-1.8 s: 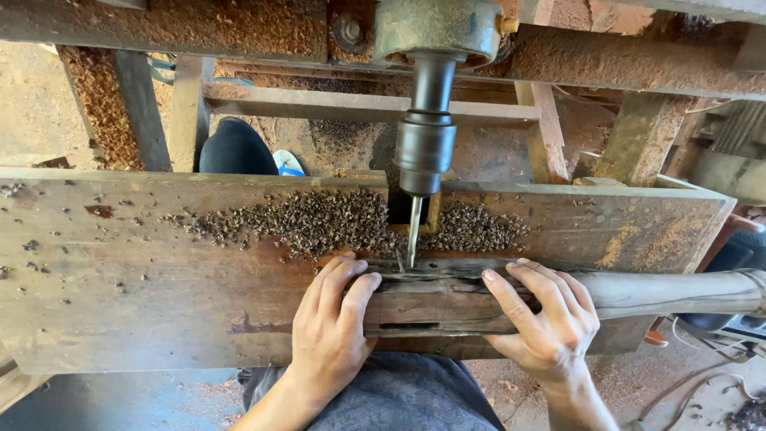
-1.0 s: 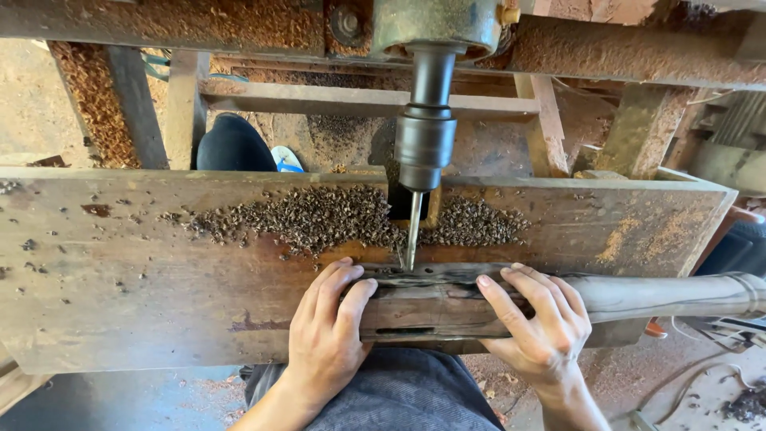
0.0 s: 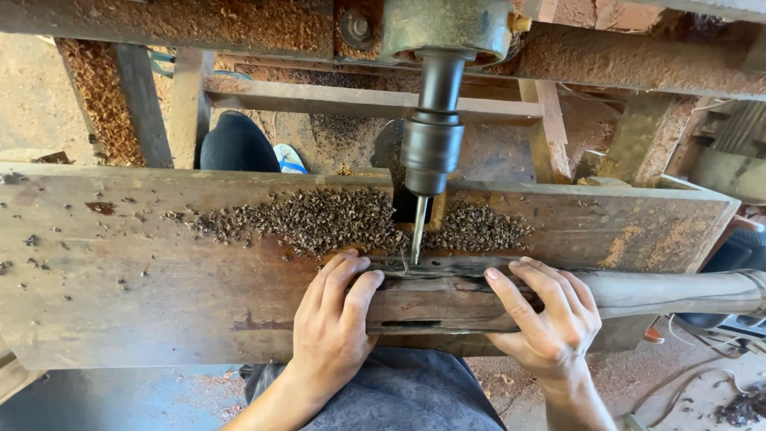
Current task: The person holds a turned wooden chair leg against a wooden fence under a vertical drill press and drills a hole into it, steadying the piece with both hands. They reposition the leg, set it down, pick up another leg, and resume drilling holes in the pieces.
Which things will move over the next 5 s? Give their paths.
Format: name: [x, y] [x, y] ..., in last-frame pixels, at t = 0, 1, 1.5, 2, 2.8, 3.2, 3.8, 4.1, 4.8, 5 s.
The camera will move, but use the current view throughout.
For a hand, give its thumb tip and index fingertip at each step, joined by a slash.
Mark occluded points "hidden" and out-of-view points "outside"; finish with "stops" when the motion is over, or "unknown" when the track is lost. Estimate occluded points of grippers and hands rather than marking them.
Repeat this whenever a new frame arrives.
turned dark wooden chair leg with mortise slots: [577, 296] [577, 301] [580, 295] [579, 295] [593, 300] [588, 306] [577, 332] [580, 344] [581, 341] [582, 332]
left hand: [364, 310]/[374, 271] [364, 309]/[375, 272] [365, 309]/[376, 267] [365, 309]/[376, 265] [373, 307]/[379, 275] [373, 308]/[372, 274] [384, 320]/[372, 295] [391, 324]/[374, 302] [391, 319]/[372, 292] [376, 315]/[378, 285]
right hand: [493, 314]/[493, 269] [497, 317]/[495, 273] [489, 307]/[496, 266] [495, 308]/[496, 265] [500, 308]/[510, 268] [493, 309]/[504, 270] [479, 324]/[495, 294] [478, 330]/[497, 300] [457, 338]/[508, 296] [450, 329]/[494, 291]

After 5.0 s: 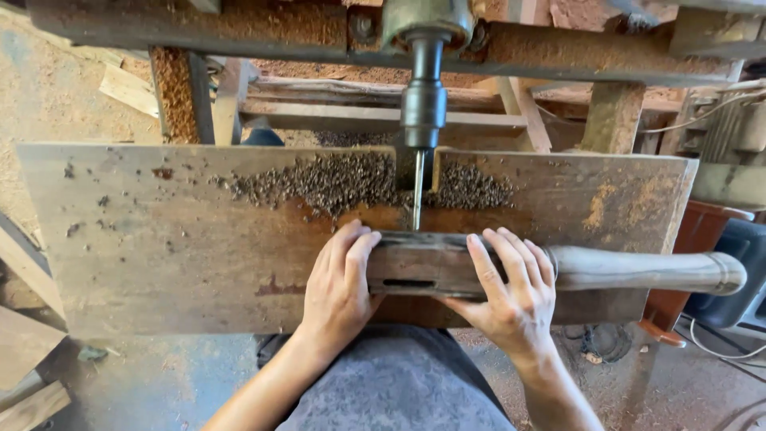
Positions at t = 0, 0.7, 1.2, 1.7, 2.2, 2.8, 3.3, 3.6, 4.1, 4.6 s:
turned dark wooden chair leg with mortise slots: [553, 267] [542, 246] [542, 244] [541, 243] [540, 243] [542, 242] [542, 241] [544, 239] stops
left hand: [374, 277]/[373, 235] [366, 283]/[369, 248] [367, 287]/[368, 246] [365, 287]/[366, 245] [365, 290]/[365, 245] [363, 289]/[365, 242] [364, 282]/[364, 238] [365, 280]/[366, 234] stops
right hand: [441, 287]/[473, 238] [462, 287]/[468, 239] [460, 285]/[465, 239] [461, 284]/[463, 238] [465, 280]/[463, 237] [463, 277]/[463, 234] [460, 275]/[465, 232] [458, 268]/[466, 227] [461, 274]/[466, 222] [459, 267]/[466, 220]

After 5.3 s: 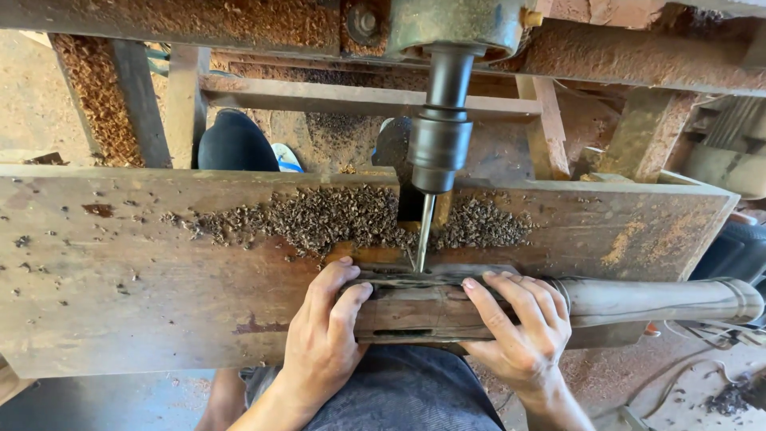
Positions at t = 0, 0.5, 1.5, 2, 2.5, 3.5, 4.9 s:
turned dark wooden chair leg with mortise slots: [560, 304] [563, 304] [573, 301] [565, 302] [557, 296] [571, 296] [566, 287]
left hand: [358, 321]/[361, 286] [358, 316]/[365, 287] [365, 313]/[371, 284] [363, 291]/[361, 273] [376, 308]/[357, 262] [357, 311]/[360, 274] [354, 301]/[360, 267]
right hand: [457, 321]/[471, 280] [470, 327]/[477, 283] [475, 325]/[481, 279] [474, 297]/[473, 268] unknown

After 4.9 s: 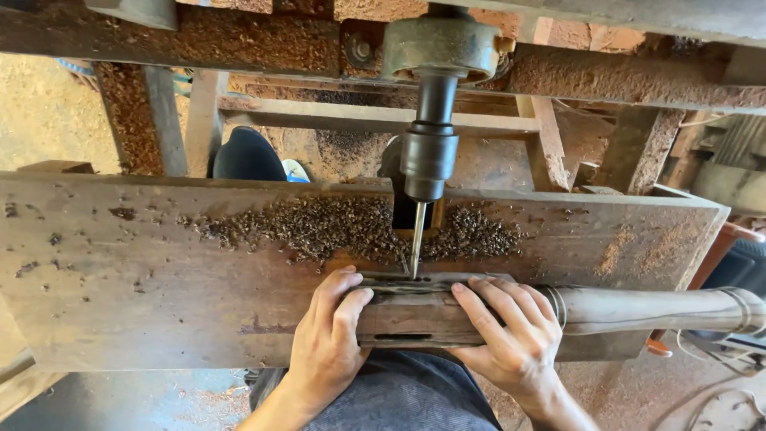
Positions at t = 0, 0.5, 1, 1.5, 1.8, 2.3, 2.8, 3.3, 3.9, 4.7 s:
turned dark wooden chair leg with mortise slots: [559, 311] [556, 308] [560, 306] [557, 304] [561, 301] [567, 300] [570, 295] [561, 310] [570, 312] [579, 325]
left hand: [359, 324]/[364, 291] [359, 326]/[362, 287] [356, 321]/[360, 280] [361, 331]/[360, 290] [360, 324]/[362, 287] [365, 321]/[362, 287] [365, 325]/[365, 285] [360, 321]/[364, 284] [365, 322]/[366, 284] [377, 327]/[385, 291]
right hand: [445, 335]/[461, 284] [443, 325]/[459, 281] [444, 321]/[459, 274] [442, 323]/[457, 278] [451, 326]/[460, 277] [451, 324]/[461, 277] [451, 320]/[463, 271] [446, 326]/[461, 278] [456, 330]/[466, 281] [464, 331]/[484, 291]

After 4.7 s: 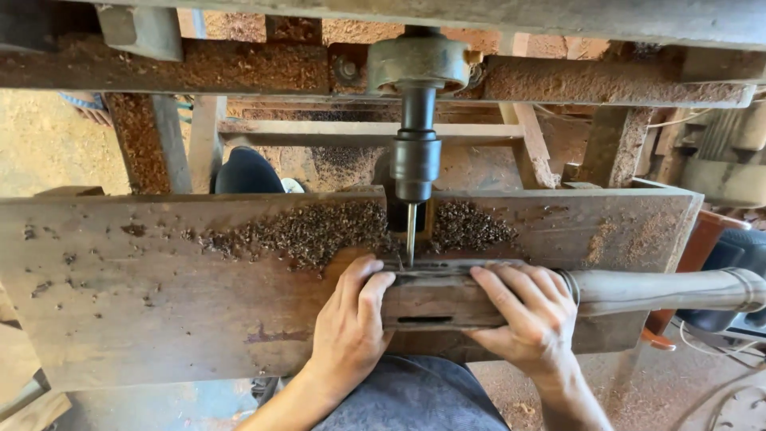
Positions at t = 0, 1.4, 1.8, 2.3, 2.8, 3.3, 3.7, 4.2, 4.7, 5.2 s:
turned dark wooden chair leg with mortise slots: [572, 293] [536, 371] [530, 370] [553, 350] [546, 314] [553, 311] [546, 313] [580, 308] [566, 311] [554, 310]
left hand: [379, 314]/[385, 273] [377, 367]/[355, 345] [382, 382]/[356, 345] [403, 358]/[372, 306] [381, 309]/[356, 266] [379, 302]/[354, 261] [370, 305]/[346, 262] [407, 299]/[379, 258] [364, 275]/[369, 253] [353, 280]/[350, 257]
right hand: [464, 312]/[480, 268] [418, 394]/[458, 367] [441, 385]/[469, 361] [477, 354]/[476, 319] [471, 317]/[467, 286] [466, 308]/[467, 280] [458, 313]/[461, 283] [499, 309]/[503, 279] [477, 305]/[484, 278] [463, 309]/[469, 280]

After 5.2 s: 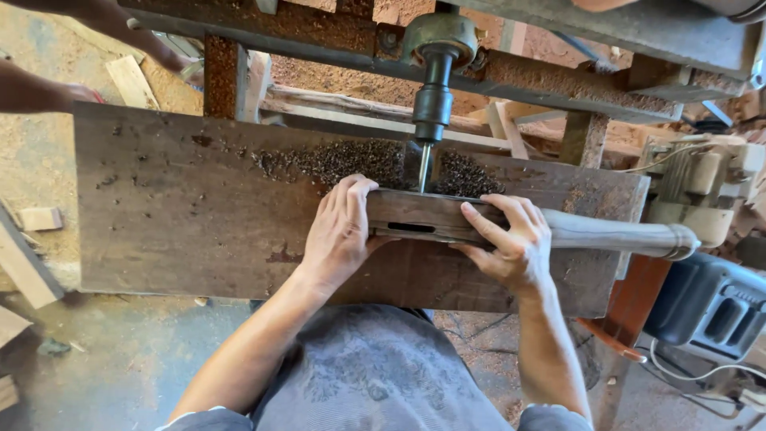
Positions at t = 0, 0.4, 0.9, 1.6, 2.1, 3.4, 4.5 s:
turned dark wooden chair leg with mortise slots: [533, 226] [522, 265] [503, 286] [507, 286] [506, 285] [582, 232] [544, 222]
left hand: [367, 214]/[369, 183] [395, 274]/[373, 221] [356, 278]/[357, 261] [381, 305]/[399, 280] [393, 301]/[416, 276] [444, 341]/[438, 296] [405, 284]/[399, 224]
right hand: [459, 246]/[464, 206] [458, 279]/[462, 251] [433, 303]/[456, 292] [445, 297]/[452, 287] [444, 292]/[451, 282] [484, 299]/[470, 283] [472, 263]/[472, 222]

